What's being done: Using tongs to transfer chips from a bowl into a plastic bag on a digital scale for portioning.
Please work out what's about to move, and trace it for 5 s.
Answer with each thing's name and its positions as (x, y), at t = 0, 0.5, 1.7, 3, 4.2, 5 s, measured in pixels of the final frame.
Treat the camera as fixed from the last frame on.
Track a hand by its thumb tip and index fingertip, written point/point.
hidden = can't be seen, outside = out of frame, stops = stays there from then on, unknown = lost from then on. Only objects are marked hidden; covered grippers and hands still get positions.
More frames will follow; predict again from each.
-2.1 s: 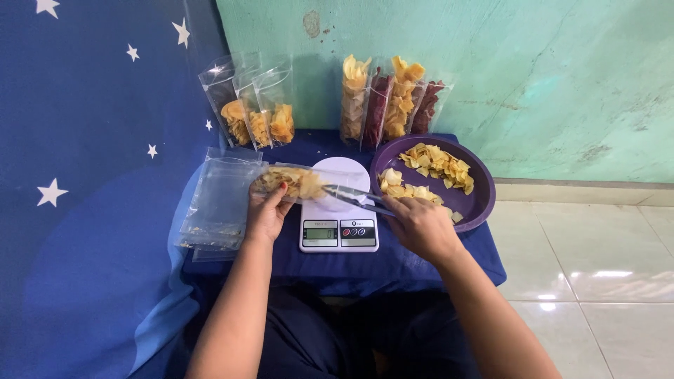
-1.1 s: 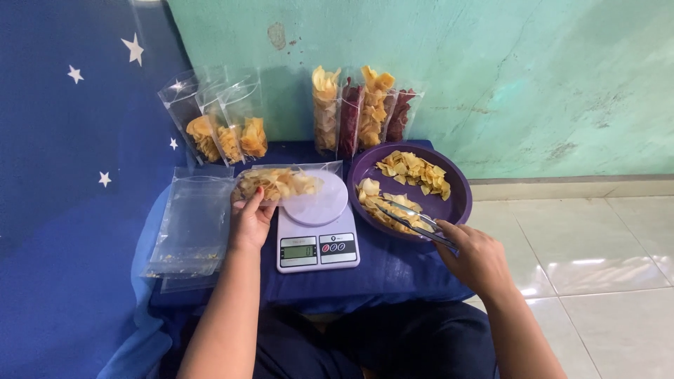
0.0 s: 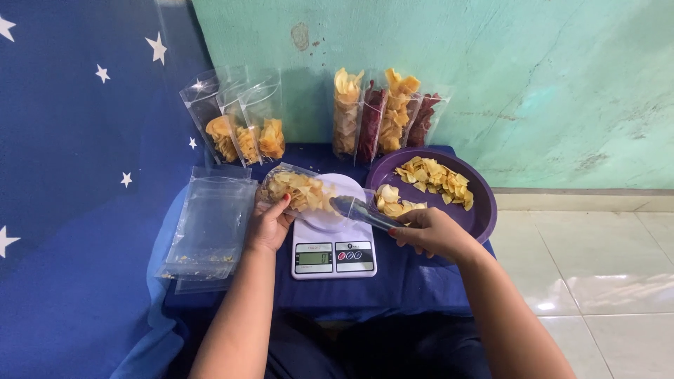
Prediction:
metal tongs: (373, 217) (392, 217) (410, 235) (407, 230) (415, 239) (423, 244)
right hand: (393, 234)/(398, 225) (413, 234)/(415, 222) (414, 262)/(424, 234) (410, 252)/(423, 242) (428, 267)/(436, 239) (430, 273)/(442, 246)

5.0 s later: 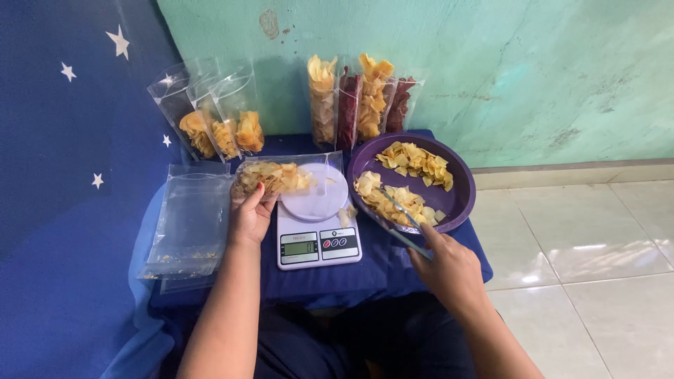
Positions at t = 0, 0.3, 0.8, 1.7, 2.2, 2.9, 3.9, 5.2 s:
metal tongs: (405, 225) (389, 240) (395, 233) (396, 232) (393, 236) (379, 252) (390, 231) (385, 237)
right hand: (413, 253)/(424, 226) (416, 269)/(414, 235) (420, 259)/(417, 231) (417, 256)/(413, 231) (417, 262)/(414, 237) (393, 281)/(403, 251) (404, 259)/(408, 241) (416, 252)/(403, 233)

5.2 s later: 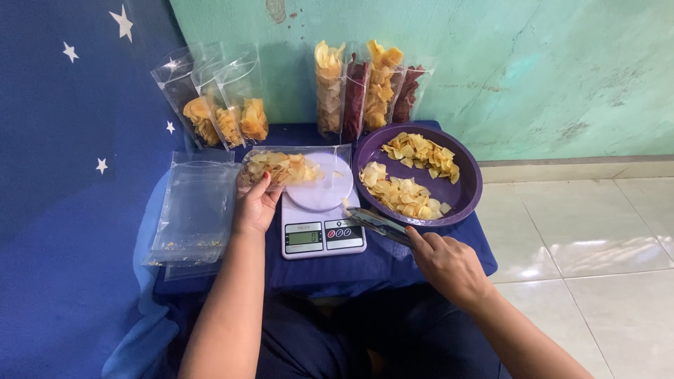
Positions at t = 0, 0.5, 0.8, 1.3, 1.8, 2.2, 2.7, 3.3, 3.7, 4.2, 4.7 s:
clear zip bag of pale chips: (294, 168) (292, 168) (293, 168) (293, 170) (293, 170) (292, 170) (291, 169) (287, 158) (271, 145) (279, 144) (244, 135)
metal tongs: (390, 228) (430, 211) (444, 197) (465, 217) (420, 238) (412, 245) (408, 237) (431, 220) (404, 234) (397, 226) (399, 225)
pale chip piece: (347, 205) (372, 214) (372, 214) (372, 214) (372, 214) (372, 214) (372, 213) hidden hidden hidden hidden
left hand: (265, 175)/(251, 168) (263, 174)/(250, 165) (263, 175)/(250, 166) (263, 176)/(250, 168) (264, 180)/(254, 168) (262, 179)/(251, 164) (262, 180)/(252, 168) (246, 169)/(250, 169) (234, 173)/(249, 164) (254, 184)/(261, 167) (231, 181)/(264, 163)
right hand: (421, 244)/(408, 225) (443, 236)/(448, 215) (451, 226)/(456, 208) (479, 244)/(448, 211) (426, 271)/(428, 237) (432, 262)/(423, 232) (422, 248)/(419, 226) (435, 243)/(444, 221) (406, 263)/(411, 235) (405, 247)/(393, 229) (403, 237)/(392, 220)

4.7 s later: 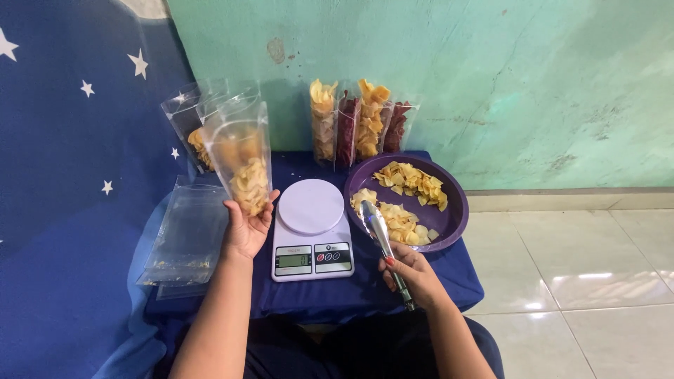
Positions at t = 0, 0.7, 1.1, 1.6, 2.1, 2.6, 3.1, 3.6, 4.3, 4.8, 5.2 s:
clear zip bag of pale chips: (241, 160) (252, 162) (276, 170) (287, 163) (288, 162) (287, 163) (324, 199) (317, 230) (321, 237) (322, 221) (318, 205)
metal tongs: (384, 247) (386, 248) (387, 250) (387, 247) (386, 246) (385, 244) (412, 212) (391, 233) (369, 242) (394, 227) (436, 216)
left hand: (226, 203)/(259, 186) (236, 189)/(260, 185) (267, 200)/(272, 195) (290, 207)/(271, 181) (290, 206)/(270, 181) (314, 212)/(282, 180) (298, 222)/(298, 195) (286, 243)/(294, 225) (291, 244)/(299, 224) (291, 234)/(297, 215) (286, 225)/(289, 207)
right hand: (388, 259)/(379, 243) (390, 258)/(381, 245) (390, 259)/(381, 246) (391, 258)/(381, 243) (391, 258)/(383, 242) (390, 255)/(381, 240) (429, 240)/(426, 202) (415, 255)/(401, 217) (390, 259)/(391, 244) (412, 247)/(407, 225) (443, 236)/(445, 214)

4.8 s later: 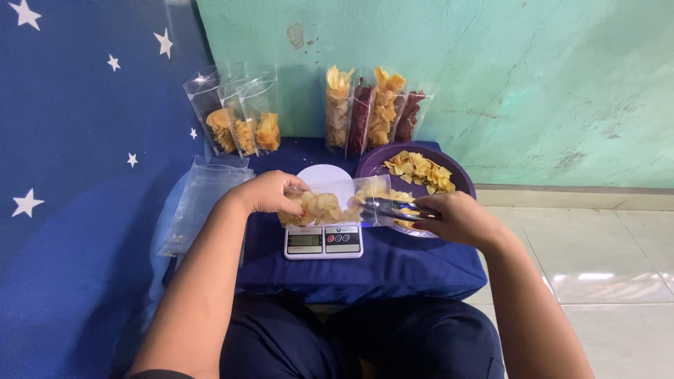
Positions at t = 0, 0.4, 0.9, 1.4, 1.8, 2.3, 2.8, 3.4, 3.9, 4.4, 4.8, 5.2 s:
clear zip bag of pale chips: (333, 203) (330, 187) (313, 161) stops
metal tongs: (404, 211) (445, 201) (439, 217) (434, 216) (434, 213) (429, 212) (428, 212) (437, 217) (428, 216) (428, 215) (429, 188) (370, 128)
large pale chip: hidden hidden hidden hidden hidden hidden hidden hidden hidden hidden (381, 169) (321, 105)
left hand: (303, 214)/(309, 196) (298, 206)/(301, 188) (318, 197)/(305, 177) (275, 187)/(284, 177) (257, 180)/(277, 176) (283, 184)/(283, 176) (314, 203)/(300, 184) stops
right hand: (421, 229)/(416, 209) (452, 221)/(454, 200) (450, 238)/(454, 215) (422, 230)/(446, 207) (424, 228)/(448, 206) (424, 229)/(446, 207) (424, 230)/(444, 207) (441, 234)/(450, 216) (435, 234)/(440, 213) (438, 233)/(439, 214) (431, 211)/(440, 188) (377, 156)/(383, 127)

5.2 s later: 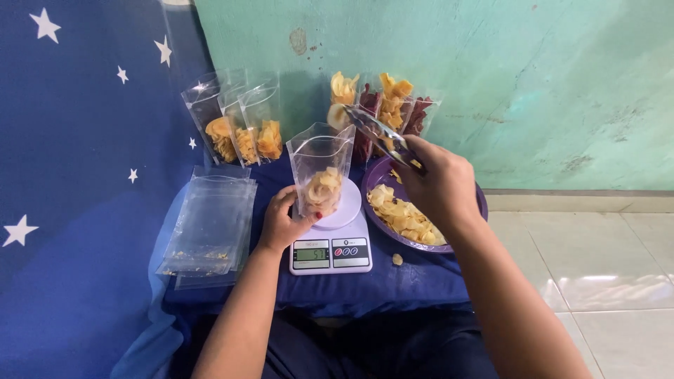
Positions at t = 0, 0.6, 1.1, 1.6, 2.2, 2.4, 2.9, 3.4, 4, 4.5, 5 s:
metal tongs: (388, 140) (410, 214) (434, 278) (443, 277) (434, 259) (440, 281) (441, 281) (412, 178) (389, 150) (428, 235) (432, 231)
small round chip: (397, 259) (397, 259) (397, 259) (396, 255) (396, 254) (396, 254) (395, 254) (357, 152) hidden hidden hidden
left hand: (324, 215)/(307, 197) (255, 188)/(287, 179) (251, 188)/(284, 180) (249, 188)/(285, 180) (249, 188)/(285, 182) (251, 188)/(286, 184) (249, 189)/(285, 184) (251, 189)/(287, 187) (249, 188)/(288, 186) stops
right hand: (394, 169)/(401, 140) (414, 238)/(419, 211) (449, 302)/(452, 267) (455, 290)/(452, 265) (451, 276)/(444, 245) (458, 296)/(452, 264) (451, 291)/(453, 271) (435, 200)/(435, 189) (400, 185)/(405, 147) (422, 243)/(437, 225) (423, 240)/(443, 222)

